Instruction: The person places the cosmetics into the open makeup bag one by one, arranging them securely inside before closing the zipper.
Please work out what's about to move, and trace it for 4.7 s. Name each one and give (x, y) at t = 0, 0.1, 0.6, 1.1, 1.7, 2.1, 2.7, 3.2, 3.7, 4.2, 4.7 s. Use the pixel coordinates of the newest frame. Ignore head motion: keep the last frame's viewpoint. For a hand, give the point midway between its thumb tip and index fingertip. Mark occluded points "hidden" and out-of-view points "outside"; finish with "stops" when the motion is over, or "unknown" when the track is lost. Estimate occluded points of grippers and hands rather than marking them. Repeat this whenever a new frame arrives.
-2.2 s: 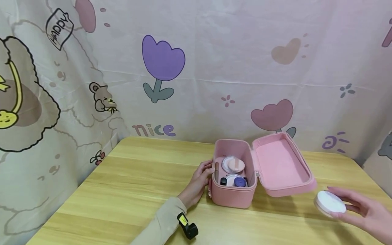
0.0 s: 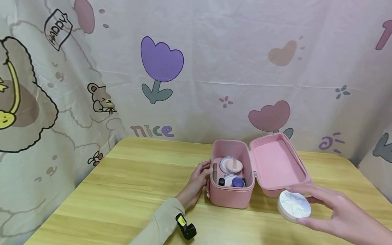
round white powder jar: (294, 206) (291, 203) (283, 193) (275, 184) (267, 175) (262, 164) (256, 155) (248, 152) (245, 144) (242, 142) (239, 143)
right hand: (293, 209) (290, 206) (280, 197) (273, 186) (263, 178) (258, 166) (251, 156) (245, 152) (241, 144) (237, 141) (234, 143)

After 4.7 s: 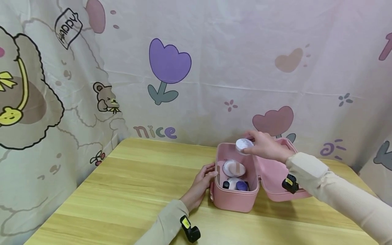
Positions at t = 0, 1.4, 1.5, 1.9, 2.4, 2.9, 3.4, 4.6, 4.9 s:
round white powder jar: (244, 146) (241, 151) (239, 163) stops
right hand: (240, 146) (236, 150) (236, 149) (237, 148) (239, 134) (265, 126) (297, 130) (308, 169) (307, 173)

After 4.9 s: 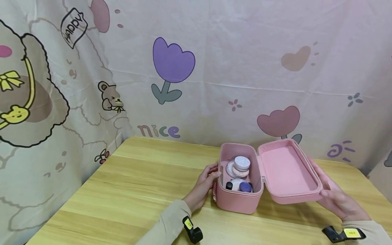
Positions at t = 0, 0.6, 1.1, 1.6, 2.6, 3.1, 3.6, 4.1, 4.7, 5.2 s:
right hand: (313, 175) (311, 177) (310, 172) (308, 164) (286, 160) (278, 161) (254, 164) (239, 172) (232, 175) (257, 179)

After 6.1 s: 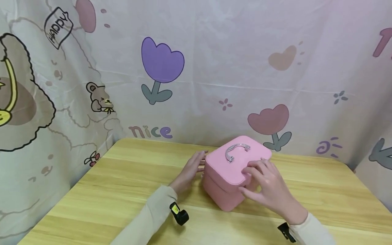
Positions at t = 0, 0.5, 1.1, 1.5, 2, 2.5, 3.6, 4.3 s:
pink zippered makeup case: (236, 173) (238, 171) (238, 171) (238, 170) (238, 171) (237, 172) (230, 173) (227, 173)
left hand: (204, 153) (212, 158) (218, 165) (216, 165) (215, 165) (217, 170) (221, 182) (227, 184)
right hand: (239, 181) (240, 190) (242, 193) (238, 197) (233, 199) (227, 203) (235, 208) (241, 208)

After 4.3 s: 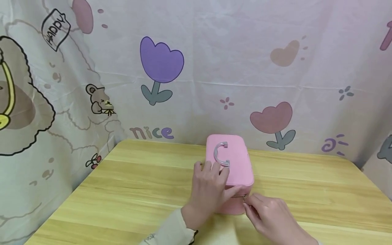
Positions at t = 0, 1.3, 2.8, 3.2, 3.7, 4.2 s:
left hand: (230, 185) (212, 182) (226, 193) (227, 193) (224, 189) (216, 176)
right hand: (244, 210) (247, 204) (250, 213) (245, 215) (242, 216) (249, 217)

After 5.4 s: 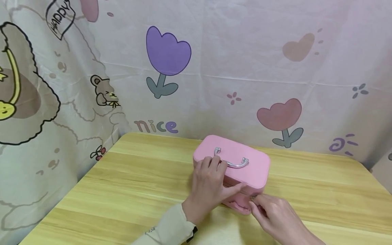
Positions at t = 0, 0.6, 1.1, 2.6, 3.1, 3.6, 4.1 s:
pink zippered makeup case: (231, 174) (230, 174) (229, 174) (231, 174) (233, 176) (235, 178) (238, 180)
left hand: (232, 178) (234, 181) (238, 181) (200, 161) (200, 163) (203, 167) (205, 174)
right hand: (250, 210) (247, 210) (242, 208) (245, 206) (242, 206) (240, 209) (238, 209)

